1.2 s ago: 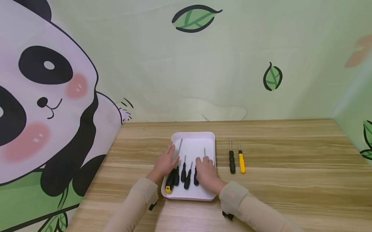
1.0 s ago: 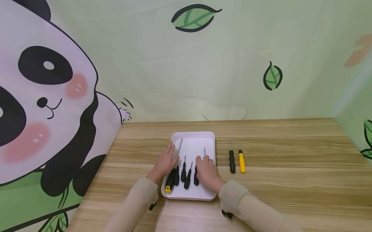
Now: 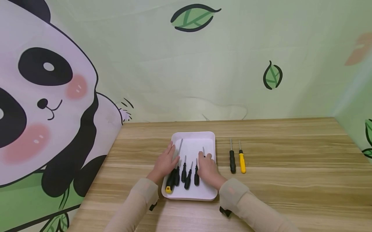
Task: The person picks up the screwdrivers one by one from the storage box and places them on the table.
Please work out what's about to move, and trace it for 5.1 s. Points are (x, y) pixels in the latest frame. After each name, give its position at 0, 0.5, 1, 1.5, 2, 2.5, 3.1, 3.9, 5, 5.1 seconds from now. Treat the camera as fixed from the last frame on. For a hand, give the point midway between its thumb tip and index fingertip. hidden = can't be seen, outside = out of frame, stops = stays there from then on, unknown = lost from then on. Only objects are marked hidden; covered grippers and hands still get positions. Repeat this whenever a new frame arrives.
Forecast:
yellow-handled screwdriver: (205, 157) (202, 161) (201, 161) (203, 160) (210, 156) (221, 153) (233, 153) (245, 153) (250, 157) (250, 157)
right hand: (197, 158) (199, 152) (197, 154) (198, 153) (205, 149) (216, 146) (227, 144) (237, 144) (241, 149) (241, 150)

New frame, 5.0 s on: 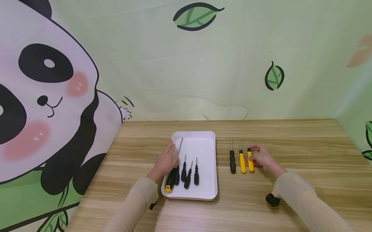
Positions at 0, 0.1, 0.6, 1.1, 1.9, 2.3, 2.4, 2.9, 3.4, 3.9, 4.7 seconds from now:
right hand: (241, 150) (241, 150) (241, 151) (241, 151) (242, 153) (243, 154) (243, 154) (243, 153) (244, 147) (240, 143) (226, 144)

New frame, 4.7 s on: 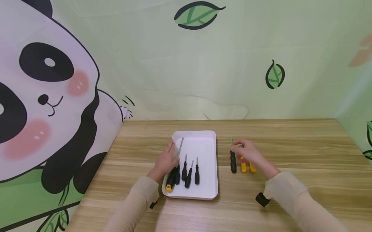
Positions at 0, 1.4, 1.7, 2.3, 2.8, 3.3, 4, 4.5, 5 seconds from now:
right hand: (226, 143) (200, 154) (196, 157) (194, 162) (193, 164) (193, 166) (193, 164) (194, 163) (195, 161)

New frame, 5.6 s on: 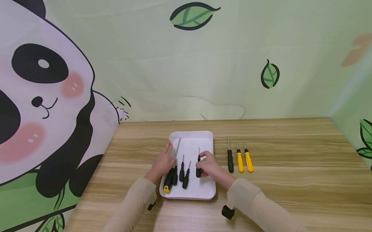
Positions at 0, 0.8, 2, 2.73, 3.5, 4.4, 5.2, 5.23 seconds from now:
small black screwdriver: (198, 166) (208, 161) (228, 153) (239, 152) (248, 151) (256, 155) stops
right hand: (195, 158) (203, 153) (222, 147) (233, 145) (241, 145) (247, 149) (247, 153) (246, 153)

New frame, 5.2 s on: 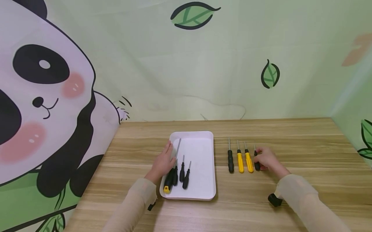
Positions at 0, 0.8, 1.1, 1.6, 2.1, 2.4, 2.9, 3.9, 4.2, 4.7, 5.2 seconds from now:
right hand: (247, 154) (247, 154) (247, 153) (247, 152) (249, 150) (249, 146) (245, 144) (232, 145) (228, 148) (219, 150) (211, 153)

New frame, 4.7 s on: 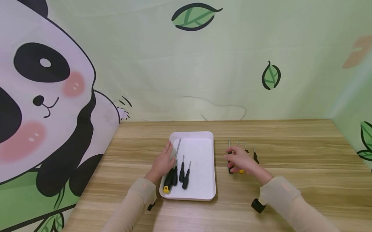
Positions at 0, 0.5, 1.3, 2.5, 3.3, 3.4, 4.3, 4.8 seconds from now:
right hand: (220, 151) (211, 153) (199, 158) (188, 164) (185, 167) (184, 167) (186, 168) (188, 166)

